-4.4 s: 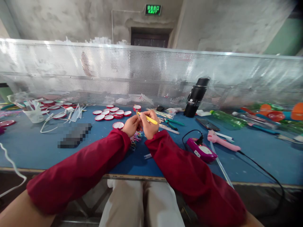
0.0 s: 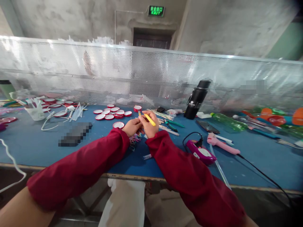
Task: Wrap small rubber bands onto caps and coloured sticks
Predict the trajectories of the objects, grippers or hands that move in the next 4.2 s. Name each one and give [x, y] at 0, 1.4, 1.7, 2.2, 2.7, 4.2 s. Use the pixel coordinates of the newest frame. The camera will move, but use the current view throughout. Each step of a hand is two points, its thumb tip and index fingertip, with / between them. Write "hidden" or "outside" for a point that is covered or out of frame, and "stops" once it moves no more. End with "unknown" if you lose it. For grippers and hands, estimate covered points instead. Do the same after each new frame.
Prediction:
right hand: [140, 116]/[143, 113] [141, 116]/[141, 118] [141, 116]/[140, 117] [141, 116]/[140, 117] [141, 115]/[140, 116] [151, 112]/[147, 110]

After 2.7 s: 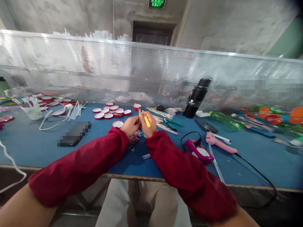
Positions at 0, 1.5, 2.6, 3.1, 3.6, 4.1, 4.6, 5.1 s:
yellow pen-shaped hook tool: [147, 120] [155, 119] [149, 118] stops
right hand: [141, 115]/[140, 116] [151, 112]/[147, 110] [145, 115]/[145, 116] stops

